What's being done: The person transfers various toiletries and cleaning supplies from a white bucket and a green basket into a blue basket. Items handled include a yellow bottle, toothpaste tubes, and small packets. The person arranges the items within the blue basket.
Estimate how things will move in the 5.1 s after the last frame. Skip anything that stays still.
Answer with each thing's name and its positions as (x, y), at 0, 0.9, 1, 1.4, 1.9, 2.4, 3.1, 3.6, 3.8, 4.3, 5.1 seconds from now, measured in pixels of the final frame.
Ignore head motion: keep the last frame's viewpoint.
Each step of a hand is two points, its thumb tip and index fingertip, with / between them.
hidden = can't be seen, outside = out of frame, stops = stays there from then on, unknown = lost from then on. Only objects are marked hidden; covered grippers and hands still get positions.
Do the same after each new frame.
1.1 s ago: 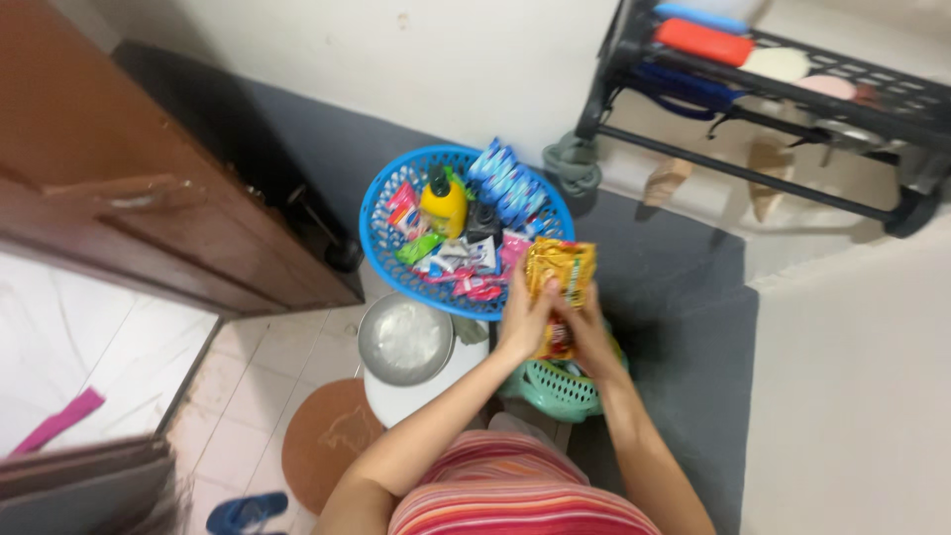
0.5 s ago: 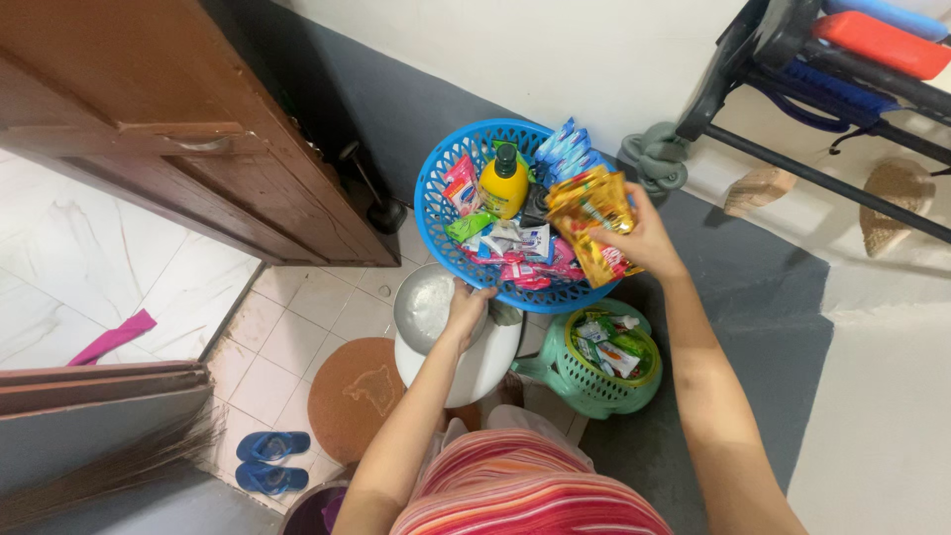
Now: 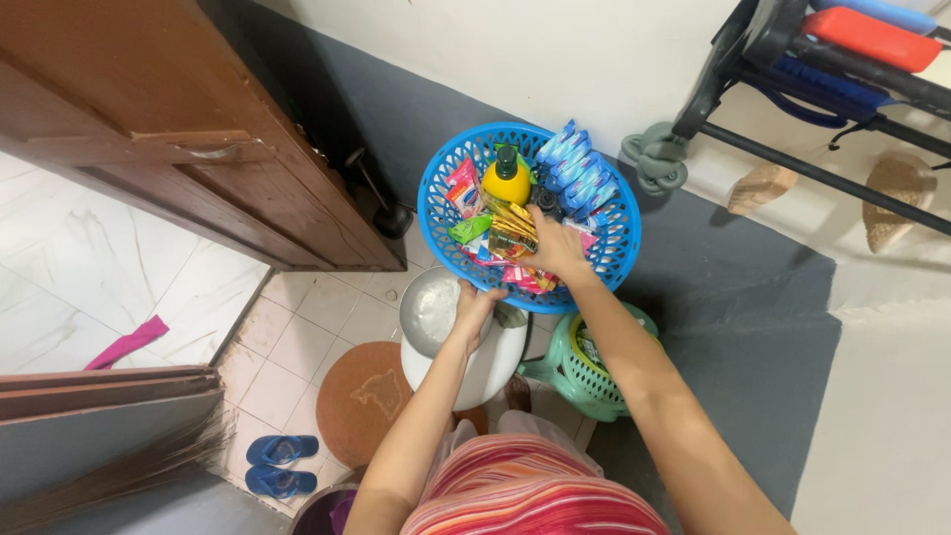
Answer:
bundle of gold sachets: (513, 230) (538, 251) (538, 251) (538, 251) (538, 251) (538, 251) (515, 230) (563, 95) (529, 115) (515, 132) (532, 135)
left hand: (503, 291)/(481, 271) (479, 291)/(460, 264) (479, 291)/(464, 258) (470, 305)/(460, 272) (470, 298)/(454, 276) (485, 300)/(450, 279) (496, 298)/(458, 276) (503, 293)/(464, 269) (501, 293)/(462, 265) (495, 295)/(457, 268) (505, 317)/(471, 283)
right hand: (517, 264)/(528, 203) (618, 270)/(633, 261) (616, 273)/(628, 267) (631, 267)/(643, 258) (642, 269)/(649, 267) (666, 289)/(670, 285) (539, 249)/(539, 222) (574, 113)/(588, 67) (541, 121)/(527, 79) (522, 136)/(519, 97) (660, 377)/(669, 377)

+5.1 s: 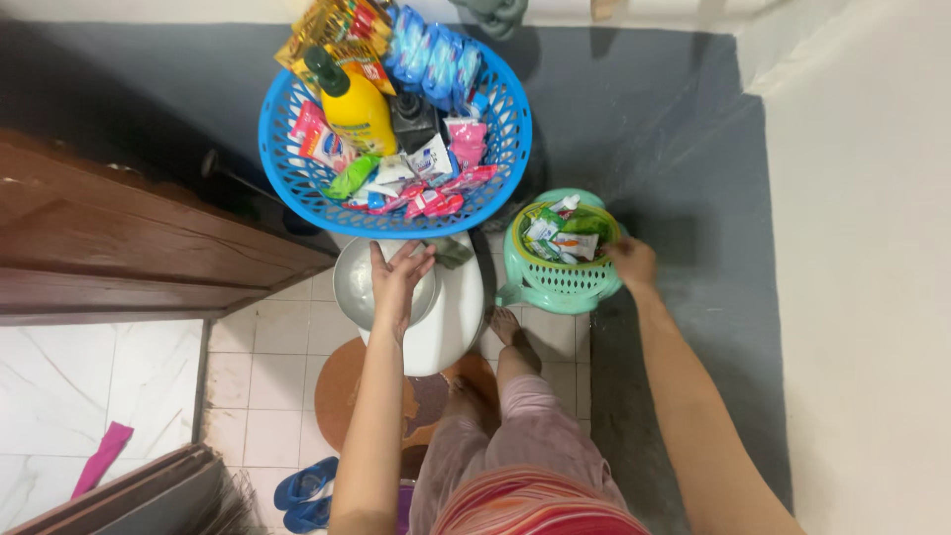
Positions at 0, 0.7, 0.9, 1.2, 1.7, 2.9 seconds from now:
Colgate toothpaste tube: (557, 211) (557, 211) (562, 206) (567, 201) (543, 104) (499, 122)
left hand: (414, 257)/(369, 242) (409, 257)/(364, 231) (409, 258)/(362, 228) (412, 260)/(366, 231) (417, 246)/(371, 236) (383, 254)/(350, 256)
right hand: (602, 240)/(611, 236) (586, 224)/(594, 208) (567, 205)/(584, 179) (576, 192)/(588, 176) (573, 76)/(594, 64) (550, 171)/(559, 153)

